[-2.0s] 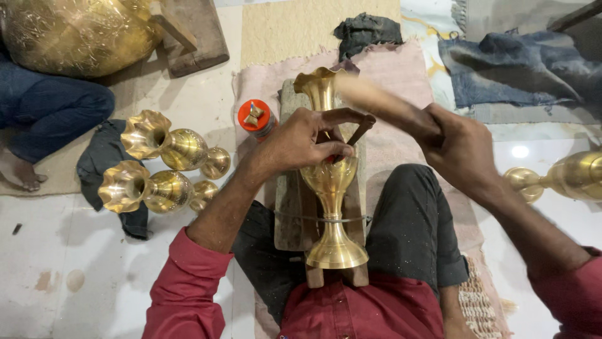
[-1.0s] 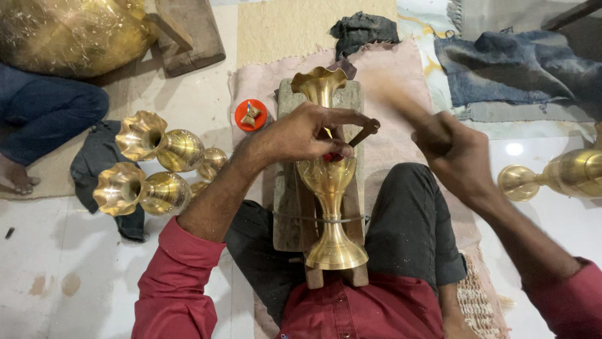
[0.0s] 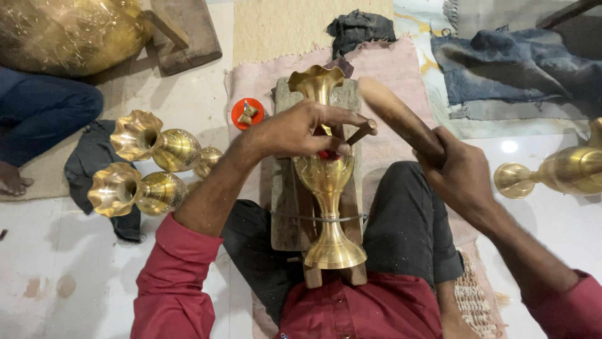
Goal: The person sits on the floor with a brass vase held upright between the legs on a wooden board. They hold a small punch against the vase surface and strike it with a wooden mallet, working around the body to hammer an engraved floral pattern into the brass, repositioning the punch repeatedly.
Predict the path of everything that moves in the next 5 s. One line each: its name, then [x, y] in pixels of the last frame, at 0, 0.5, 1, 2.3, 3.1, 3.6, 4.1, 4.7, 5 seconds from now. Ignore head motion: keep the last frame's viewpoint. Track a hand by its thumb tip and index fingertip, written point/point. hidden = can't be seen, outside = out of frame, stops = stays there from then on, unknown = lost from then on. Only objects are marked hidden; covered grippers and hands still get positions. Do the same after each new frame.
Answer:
wooden mallet: [404, 122] [385, 151] [404, 136] [437, 118] [456, 120] [422, 128] [390, 129] [325, 49] [298, 79]
small engraving punch: [358, 136] [340, 129] [345, 129] [354, 129] [357, 132] [357, 132] [298, 122] [299, 129] [300, 129]
left hand: [343, 149]/[371, 121] [337, 147]/[347, 108] [345, 151]/[351, 110] [343, 147]/[360, 115] [344, 147]/[369, 114] [338, 141]/[368, 113] [314, 131]/[299, 111] [317, 137]/[294, 121] [317, 138]/[288, 115]
right hand: [418, 155]/[430, 142] [398, 183]/[402, 142] [430, 164]/[425, 126] [452, 152]/[457, 107] [453, 158]/[453, 122] [451, 160]/[454, 125] [423, 148]/[427, 133] [381, 46]/[381, 33] [350, 55]/[342, 41]

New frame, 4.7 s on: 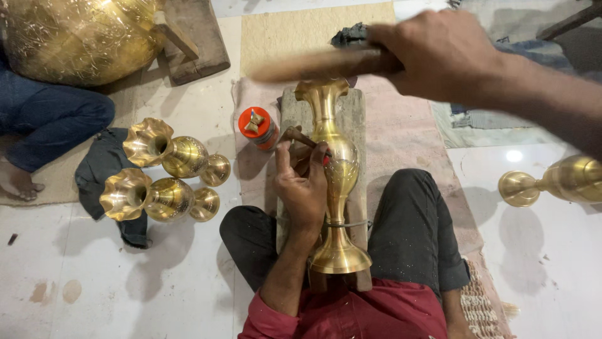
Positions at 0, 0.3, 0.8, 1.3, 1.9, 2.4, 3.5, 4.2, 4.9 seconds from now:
wooden mallet: [329, 65] [305, 93] [311, 98] [311, 98] [315, 37] [326, 41] [374, 135] [388, 135] [435, 86]
small engraving punch: [305, 139] [306, 140] [309, 140] [311, 140] [314, 138] [316, 138] [301, 131] [354, 120] [354, 119]
left hand: [322, 147]/[301, 132] [322, 148]/[294, 126] [323, 149]/[298, 126] [325, 150]/[303, 126] [328, 150]/[306, 123] [330, 151]/[311, 122] [315, 142]/[301, 114] [350, 143]/[351, 105] [353, 142]/[353, 103]
right hand: [382, 62]/[382, 51] [353, 71]/[345, 59] [364, 67]/[350, 62] [362, 74]/[348, 66] [360, 78]/[350, 61] [366, 84]/[355, 67] [399, 153]/[409, 140] [409, 147]/[414, 134] [410, 124]/[414, 114]

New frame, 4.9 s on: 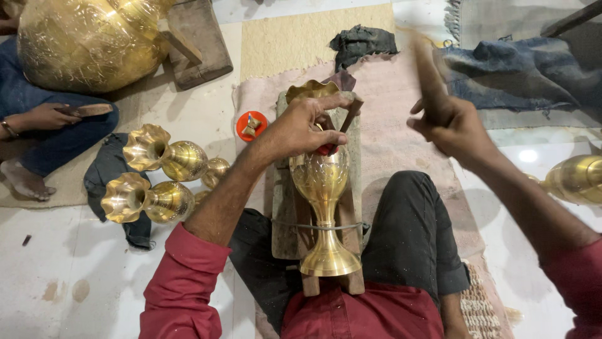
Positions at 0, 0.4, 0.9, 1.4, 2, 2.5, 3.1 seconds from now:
wooden mallet: [431, 83] [398, 102] [380, 146] [355, 57] [335, 52] [381, 124] [381, 132]
small engraving punch: [348, 119] [349, 118] [293, 89] [276, 110] [272, 116] [322, 130] [319, 128]
left hand: [347, 141]/[348, 102] [351, 142]/[350, 100] [311, 97]/[301, 65] [289, 107]/[276, 98] [285, 110]/[273, 100] [329, 147]/[323, 116] [326, 142]/[319, 108]
right hand: [406, 122]/[410, 112] [409, 129]/[415, 119] [402, 165]/[408, 153] [321, 76]/[319, 57] [311, 81]/[313, 73] [394, 158]/[409, 139] [406, 146]/[416, 135]

